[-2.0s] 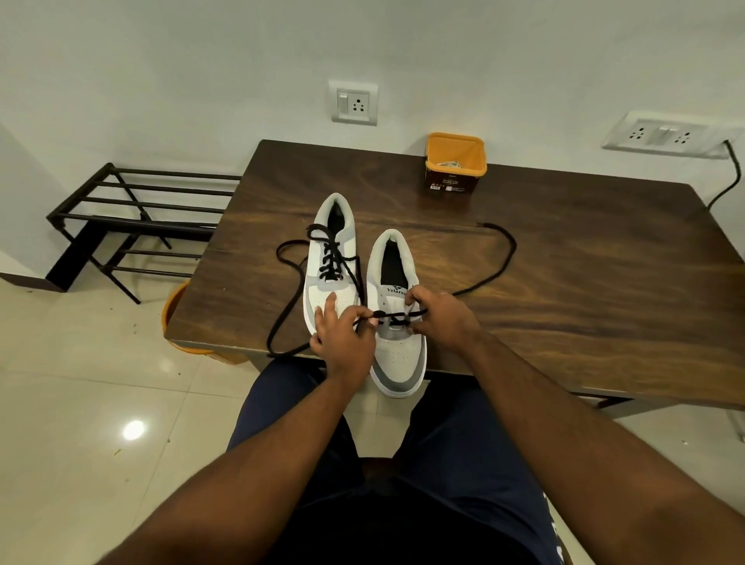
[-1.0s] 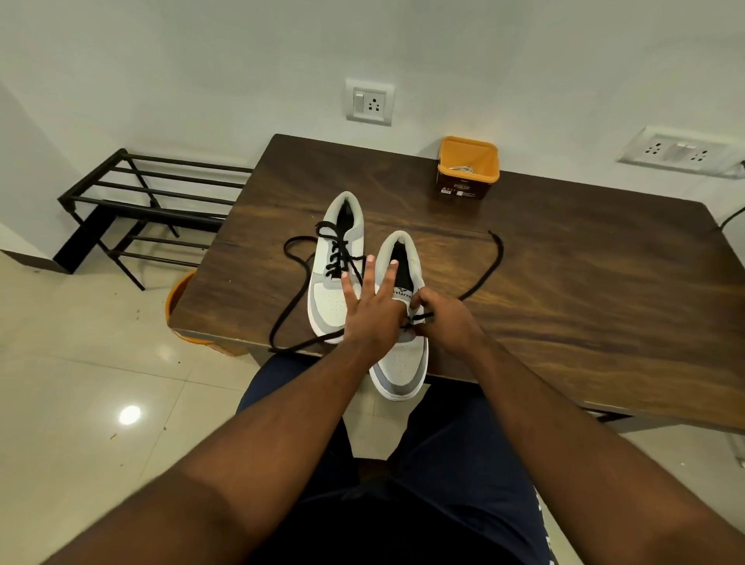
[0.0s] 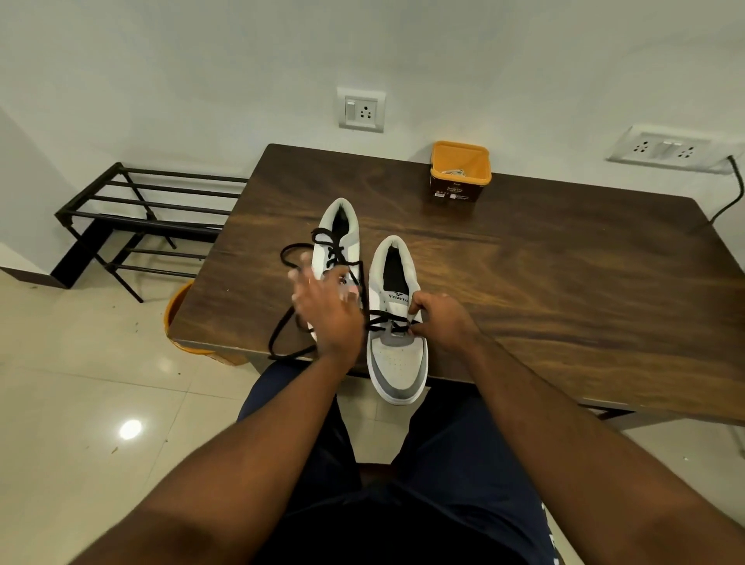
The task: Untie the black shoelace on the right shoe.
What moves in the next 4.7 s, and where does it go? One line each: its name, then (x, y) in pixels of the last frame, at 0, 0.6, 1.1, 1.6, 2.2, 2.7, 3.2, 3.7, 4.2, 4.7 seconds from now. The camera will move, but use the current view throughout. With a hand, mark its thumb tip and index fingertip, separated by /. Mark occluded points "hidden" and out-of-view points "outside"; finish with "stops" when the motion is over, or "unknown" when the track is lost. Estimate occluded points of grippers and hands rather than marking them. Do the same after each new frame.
black shoelace: (375, 319) (333, 331) (286, 331) (291, 333) (315, 332) (383, 323) (379, 324) (401, 320) (439, 337) (426, 334)
left hand: (351, 284)/(348, 270) (253, 299)/(250, 293) (398, 349)/(395, 288) (397, 348)/(391, 288) (395, 351)/(386, 307) (395, 351)/(382, 309) (394, 350)/(381, 308) (395, 349)/(381, 307) (393, 349)/(380, 308) (397, 349)/(411, 288)
right hand: (412, 332)/(412, 316) (415, 331)/(412, 316) (400, 324)/(392, 332) (411, 331)/(412, 329) (445, 324)/(444, 323) (450, 298)/(445, 299) (394, 314)/(394, 321) (422, 299)/(422, 285) (543, 256)/(538, 252) (414, 337)/(413, 329)

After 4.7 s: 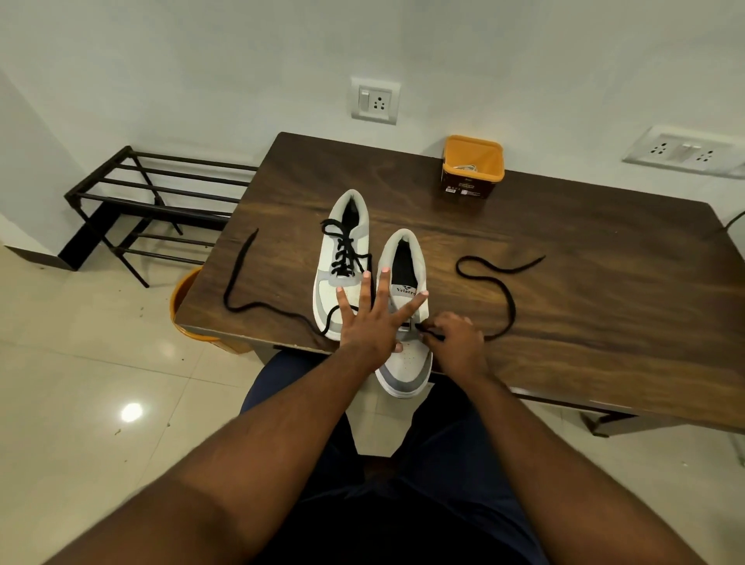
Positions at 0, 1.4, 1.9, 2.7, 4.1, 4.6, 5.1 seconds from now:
black shoelace: (433, 330) (491, 307) (481, 285) (481, 290) (490, 292) (481, 299) (481, 295)
white and grey sneaker: (403, 315) (394, 307) stops
left hand: (403, 344)/(421, 283) (386, 339)/(409, 290) (385, 340)/(407, 292) (386, 339)/(407, 292) (386, 340)/(406, 292) (386, 339)/(406, 290) (419, 321)/(437, 297)
right hand: (421, 332)/(420, 324) (421, 317)/(416, 310) (452, 308)/(457, 286) (490, 293)/(489, 282) (438, 314)/(438, 313) (497, 294)/(497, 299) (491, 314)/(500, 304)

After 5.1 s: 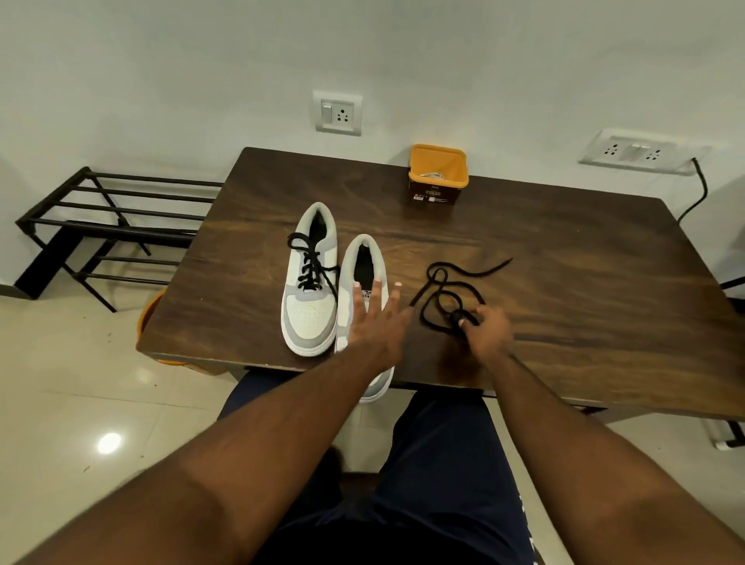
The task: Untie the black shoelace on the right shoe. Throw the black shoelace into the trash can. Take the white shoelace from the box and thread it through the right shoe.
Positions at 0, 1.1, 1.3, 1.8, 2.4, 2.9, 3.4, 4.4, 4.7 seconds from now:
black shoelace: (452, 301) (449, 302) (442, 295) (360, 227) (84, 249) (141, 284) (168, 325) hidden hidden
left hand: (390, 331)/(407, 306) (397, 275)/(399, 269) (395, 275)/(398, 274) (307, 240)/(311, 235) (93, 274)/(83, 262) (139, 299)/(142, 286) (152, 275)/(149, 260) (412, 218)/(409, 197) (420, 213)/(409, 185)
right hand: (462, 319)/(470, 308) (454, 287)/(440, 249) (452, 283)/(451, 282) (353, 212)/(358, 213) (98, 233)/(101, 230) (144, 279)/(145, 272) (159, 249)/(158, 245) (442, 191)/(438, 175) (454, 186)/(448, 184)

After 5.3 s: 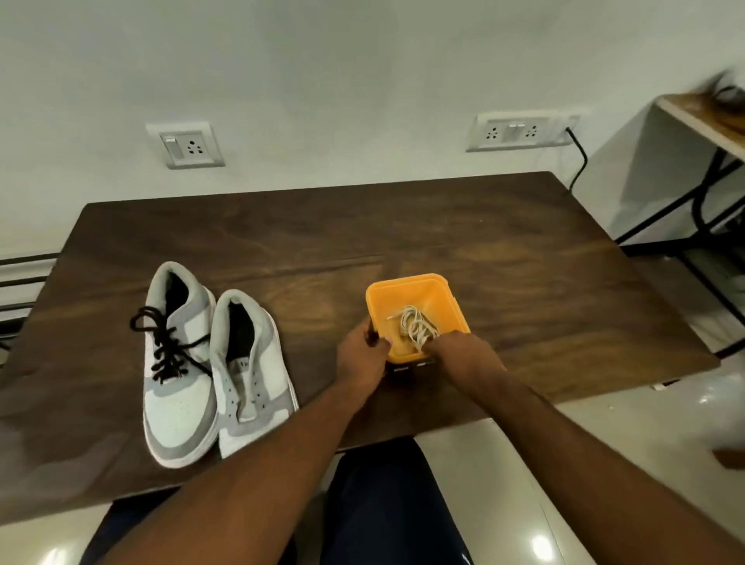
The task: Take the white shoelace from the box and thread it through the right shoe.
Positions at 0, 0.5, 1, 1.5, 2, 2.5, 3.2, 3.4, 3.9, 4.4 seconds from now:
white and grey sneaker: (250, 379) (250, 379) (250, 379) (250, 379) (250, 379) (250, 379) (250, 379) (270, 388) (269, 390) (265, 393)
orange plastic box: (416, 320) (426, 336) (437, 339) (434, 346) stops
white shoelace: (414, 326) (435, 345) (443, 335) (236, 345) (204, 426) (169, 437) stops
left hand: (388, 334)/(391, 316) (397, 323)/(382, 300) (394, 319)/(372, 301) (177, 335)/(198, 337) (125, 439)/(103, 427) (241, 422)/(247, 411) (250, 425)/(263, 402) (258, 425)/(271, 420) (260, 417)/(271, 415) (268, 416)/(268, 420)
right hand: (434, 353)/(422, 348) (449, 331)/(441, 330) (457, 306)/(447, 305) (277, 337)/(288, 317) (287, 359)/(282, 367) (292, 414)/(290, 403) (286, 407)/(280, 409) (290, 408)/(285, 414) (279, 411)/(275, 418) (283, 419)/(278, 408)

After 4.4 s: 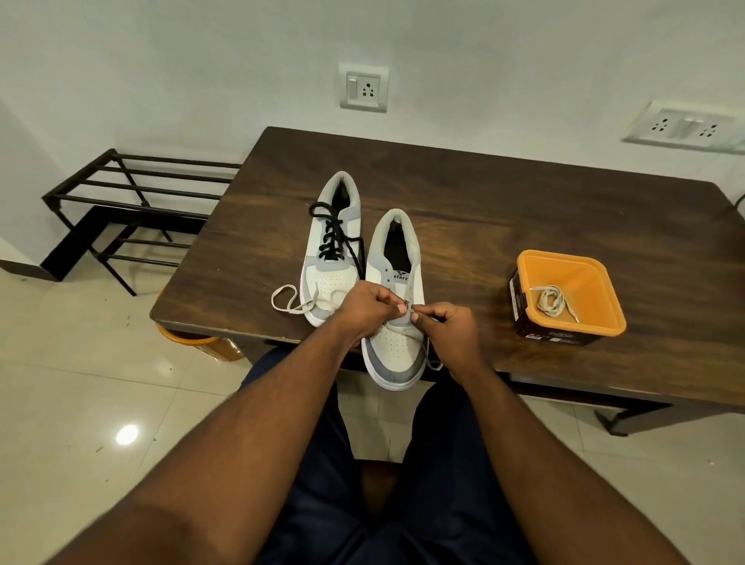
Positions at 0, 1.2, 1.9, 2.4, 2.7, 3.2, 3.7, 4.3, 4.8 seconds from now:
white shoelace: (326, 303) (318, 299) (391, 259) (400, 236) (402, 271) (411, 289) (406, 278) (407, 314) (400, 311)
left hand: (404, 309)/(403, 312) (391, 269)/(387, 255) (405, 265)/(399, 266) (412, 196)/(409, 173) (376, 274)/(378, 279) (370, 315)/(370, 325) (399, 259)/(402, 230) (349, 311)/(348, 305) (367, 313)/(361, 317)
right hand: (414, 316)/(411, 307) (394, 322)/(410, 317) (407, 306)/(418, 315) (407, 308)/(418, 317) (407, 306)/(418, 314) (426, 306)/(426, 305) (390, 307)/(404, 258) (425, 315)/(421, 312) (418, 312)/(414, 304)

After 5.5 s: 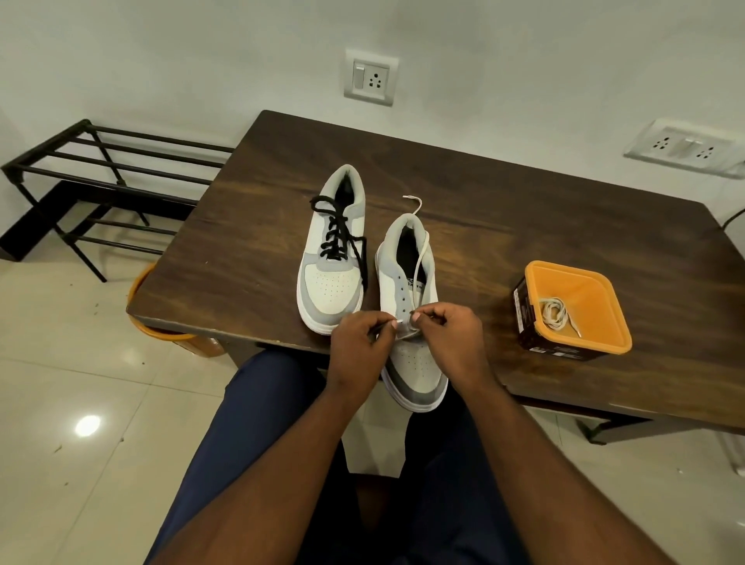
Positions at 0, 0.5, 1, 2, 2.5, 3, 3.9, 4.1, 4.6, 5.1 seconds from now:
white shoelace: (411, 310) (412, 305) (412, 302) (408, 324) (404, 325) (405, 323) (419, 281) (412, 277) (430, 245) (433, 250)
left hand: (393, 322)/(397, 321) (392, 323)/(396, 333) (382, 323)/(385, 334) (396, 322)/(421, 251) (392, 325)/(393, 297) (394, 332)/(389, 301) (397, 334)/(388, 301) (399, 334)/(389, 301) (418, 335)/(394, 297) (438, 349)/(392, 269)
right hand: (417, 315)/(409, 316) (412, 318)/(407, 329) (409, 325)/(405, 329) (421, 321)/(403, 319) (407, 318)/(397, 321) (406, 318)/(404, 324) (433, 239)/(433, 215) (409, 312)/(400, 306) (456, 171)/(459, 169) (470, 185)/(469, 191)

